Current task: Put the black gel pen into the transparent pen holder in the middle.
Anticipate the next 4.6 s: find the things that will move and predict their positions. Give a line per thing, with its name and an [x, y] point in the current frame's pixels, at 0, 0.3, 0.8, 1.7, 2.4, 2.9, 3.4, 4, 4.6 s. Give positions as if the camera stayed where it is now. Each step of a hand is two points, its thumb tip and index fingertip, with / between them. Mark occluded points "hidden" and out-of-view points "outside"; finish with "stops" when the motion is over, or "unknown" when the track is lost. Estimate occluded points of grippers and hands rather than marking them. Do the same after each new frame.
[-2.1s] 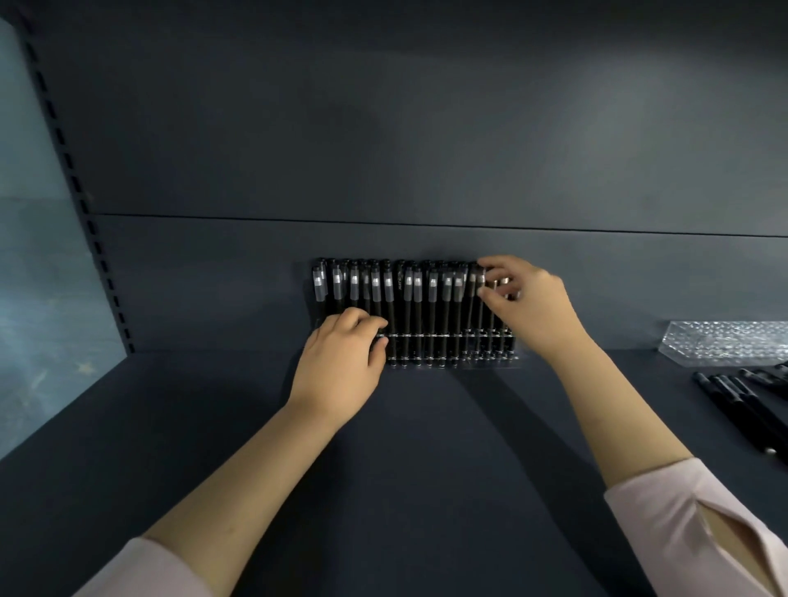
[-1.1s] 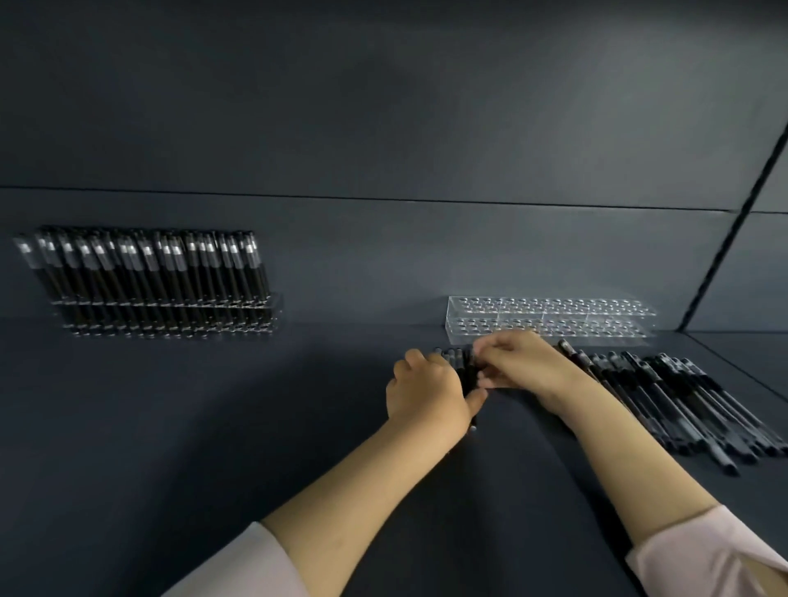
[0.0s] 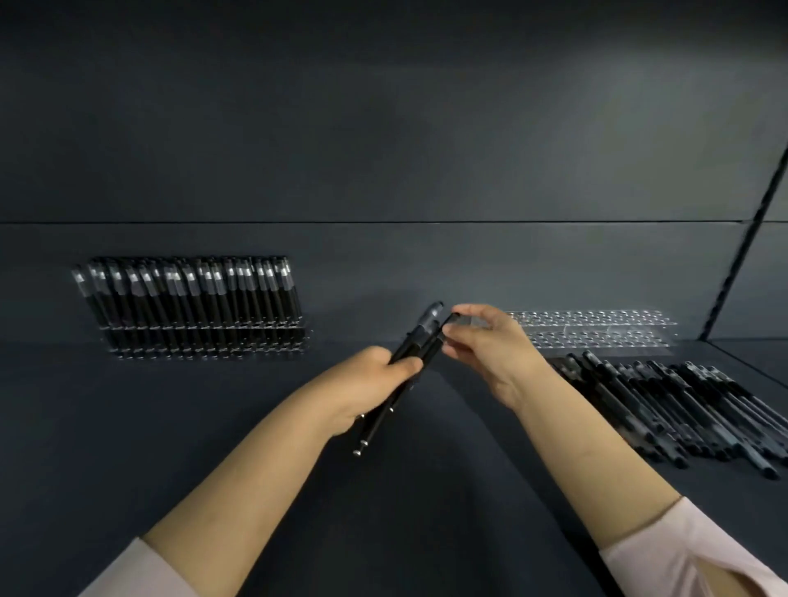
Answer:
bunch of black gel pens: [399, 375] [247, 332] [152, 326] [142, 316] [142, 319] [149, 325] [152, 327] [157, 327] [149, 329]
black gel pen: hidden [314, 312] [223, 277] [228, 296] [223, 298] hidden hidden hidden hidden
black gel pen: hidden hidden hidden hidden hidden [181, 332] [226, 282] [240, 299] [223, 303]
left hand: [411, 354]/[408, 378] [264, 317]/[272, 333] [168, 319]/[186, 316] [155, 318]/[176, 328] [157, 318]/[178, 323] [164, 325]/[191, 333] [161, 319]/[183, 332] [170, 327]/[185, 342] [162, 321]/[182, 338]
right hand: [438, 325]/[444, 309] [339, 276]/[348, 260] [238, 250]/[229, 227] [228, 271]/[230, 256] [234, 271]/[225, 256] [195, 283]/[208, 272] [248, 257]/[239, 240] [248, 269]/[239, 258] [220, 286]/[214, 265]

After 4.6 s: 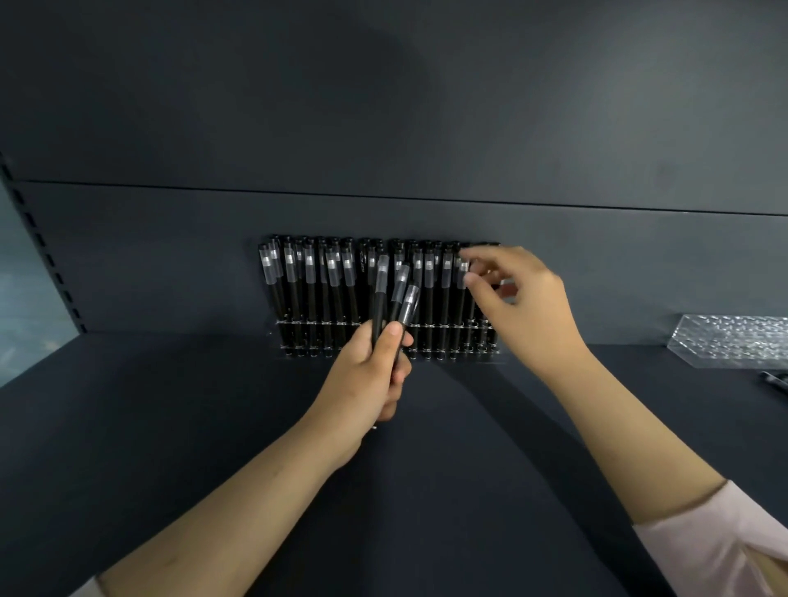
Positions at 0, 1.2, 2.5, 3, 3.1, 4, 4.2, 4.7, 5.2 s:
bunch of black gel pens: [387, 331] [394, 325] [398, 330] [409, 334] [415, 333] hidden hidden hidden hidden
black gel pen: hidden [503, 281] [480, 302] [483, 302] hidden hidden hidden hidden hidden
black gel pen: hidden hidden hidden hidden hidden [514, 267] [504, 278] [489, 304] [489, 303]
black gel pen: hidden hidden hidden hidden hidden [437, 337] [442, 343] [441, 340] [451, 329]
left hand: [399, 322]/[412, 342] [389, 317]/[407, 341] [397, 326]/[412, 345] [407, 336]/[427, 344] [413, 335]/[432, 342] [444, 345]/[451, 327] [446, 348]/[443, 332] [440, 342]/[439, 332] [448, 337]/[448, 324]
right hand: [466, 280]/[457, 254] [529, 251]/[527, 232] [487, 275]/[475, 250] [479, 261]/[480, 244] [459, 276]/[457, 273] [540, 233]/[552, 216] [520, 245]/[526, 230] [491, 270]/[502, 257] [466, 279]/[468, 273]

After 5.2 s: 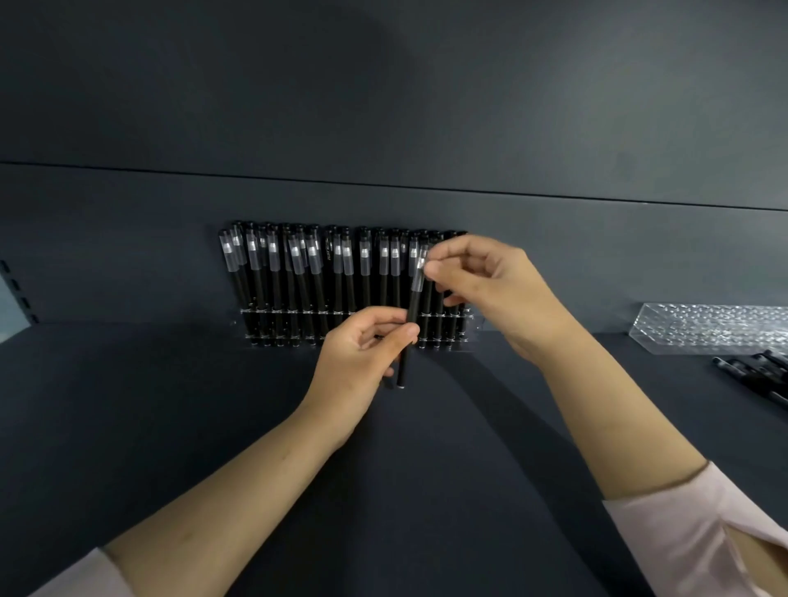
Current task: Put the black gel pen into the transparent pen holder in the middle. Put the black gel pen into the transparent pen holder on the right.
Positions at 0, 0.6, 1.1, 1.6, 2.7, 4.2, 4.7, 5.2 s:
black gel pen: [411, 315] [508, 249] [492, 259] [475, 287] [484, 297] hidden hidden hidden
left hand: [412, 324]/[412, 311] [399, 336]/[392, 318] [395, 335]/[389, 312] [394, 336]/[389, 313] [605, 329]/[586, 310] outside/[749, 377] outside outside/[774, 374]
right hand: [429, 266]/[431, 261] [527, 220]/[540, 198] [509, 223]/[516, 204] [484, 252]/[488, 239] [712, 366]/[700, 330] outside outside outside

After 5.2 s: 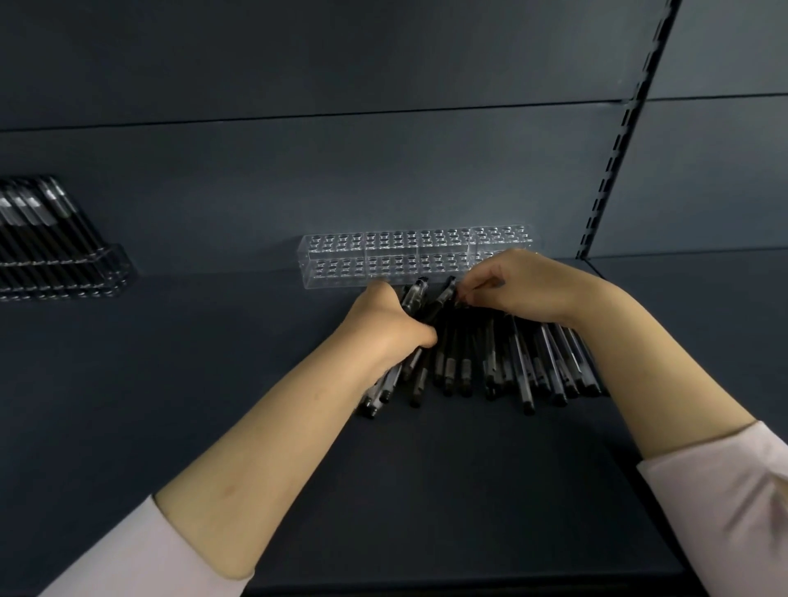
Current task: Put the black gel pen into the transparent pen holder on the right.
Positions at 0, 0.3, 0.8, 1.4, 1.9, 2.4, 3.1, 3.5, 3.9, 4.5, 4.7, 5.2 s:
bunch of clear gel pens: [396, 353] [373, 341] [294, 301] [224, 267] [233, 260] [224, 258] [223, 251] [229, 256] [227, 251] [232, 252] [228, 251] [221, 248]
clear gel pen with black grip: hidden hidden hidden [300, 159] [305, 184] [292, 205] [275, 201] stops
clear gel pen with black grip: hidden hidden hidden hidden hidden hidden [300, 178] [318, 163] [311, 190] [309, 208] [301, 207] [301, 207]
left hand: [435, 331]/[400, 302] [421, 313]/[380, 300] [349, 275]/[358, 268] [280, 239]/[293, 241] [276, 235]/[284, 230] [272, 230]/[279, 226] [263, 217]/[273, 219] [273, 233]/[272, 217] [269, 227]/[273, 216] [268, 227]/[276, 221] [269, 224]/[276, 220] [258, 218]/[274, 216]
right hand: [462, 294]/[451, 298] [452, 273]/[445, 278] [348, 209]/[353, 199] [331, 101]/[344, 83] [317, 148]/[319, 133] [302, 167]/[290, 146] [322, 115]/[328, 113] [343, 100]/[346, 98] [314, 145]/[320, 142] [314, 164]/[307, 148] [302, 157]/[294, 144] [312, 130]/[311, 111]

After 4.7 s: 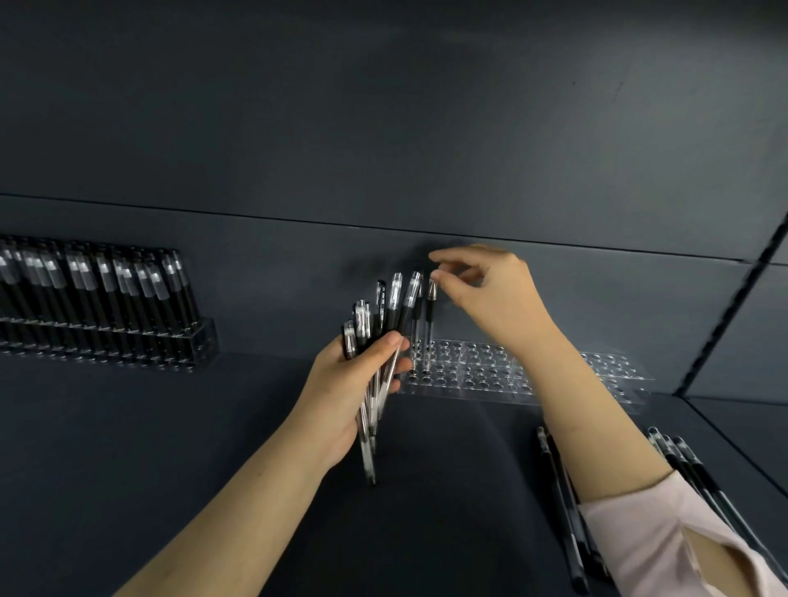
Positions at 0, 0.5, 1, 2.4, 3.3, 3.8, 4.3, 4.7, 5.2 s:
bunch of clear gel pens: [376, 373] [371, 371] [376, 377] [378, 386] [381, 394] [381, 381] [382, 377] [389, 378] [381, 383]
clear gel pen with black grip: hidden [428, 304] [464, 290] [444, 324] stops
clear gel pen with black grip: hidden hidden hidden [412, 330] [482, 288] [470, 301] [461, 324] stops
left hand: [396, 335]/[398, 329] [390, 330]/[395, 324] [391, 338]/[401, 335] [405, 342]/[409, 337] [394, 354]/[404, 348] [400, 338]/[402, 328] [402, 336]/[410, 334] [414, 332]/[421, 332] [410, 331]/[424, 330]
right hand: [436, 272]/[428, 258] [456, 252]/[461, 237] [479, 249]/[479, 237] [429, 271]/[428, 268] [499, 245]/[503, 232] [481, 262]/[479, 250] [466, 284]/[466, 275] [448, 263]/[445, 256] [514, 273]/[530, 258]

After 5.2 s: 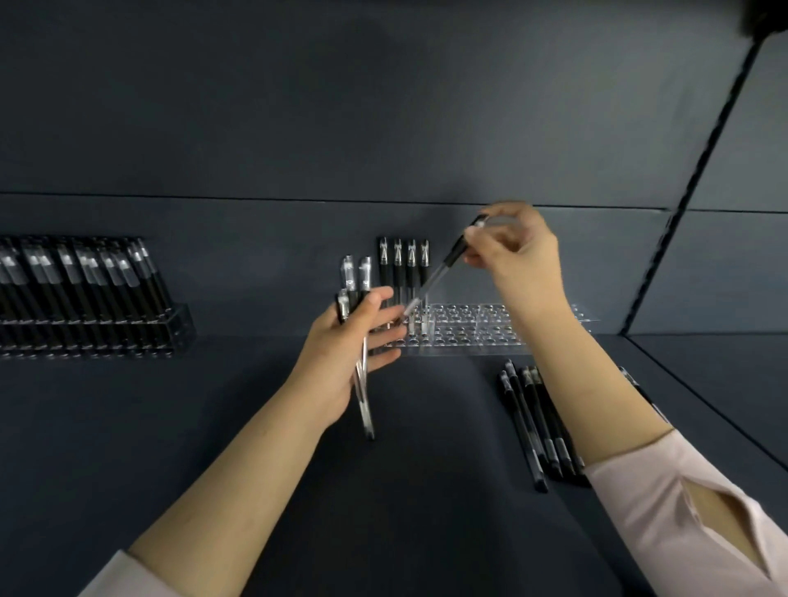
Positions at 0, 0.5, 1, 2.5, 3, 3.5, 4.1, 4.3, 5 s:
bunch of clear gel pens: [358, 342] [367, 361] [378, 354] [371, 357] [369, 351] [379, 344] [377, 341] [378, 341] [370, 358]
clear gel pen with black grip: [443, 267] [472, 254] [452, 268] [439, 286] stops
clear gel pen with black grip: hidden hidden hidden [433, 284] [485, 260] [463, 271] [452, 286] stops
left hand: [380, 292]/[393, 291] [380, 308]/[383, 331] [384, 307]/[396, 321] [384, 296]/[398, 306] [378, 309]/[385, 314] [391, 311]/[398, 302] [392, 307]/[400, 313] [390, 306]/[400, 313] [390, 301]/[405, 307]
right hand: [470, 232]/[482, 216] [488, 215]/[492, 201] [461, 231]/[462, 216] [453, 228]/[468, 225] [505, 220]/[512, 226] [481, 234]/[480, 226] [462, 264]/[457, 231] [466, 257]/[462, 223] [470, 225]/[481, 214]

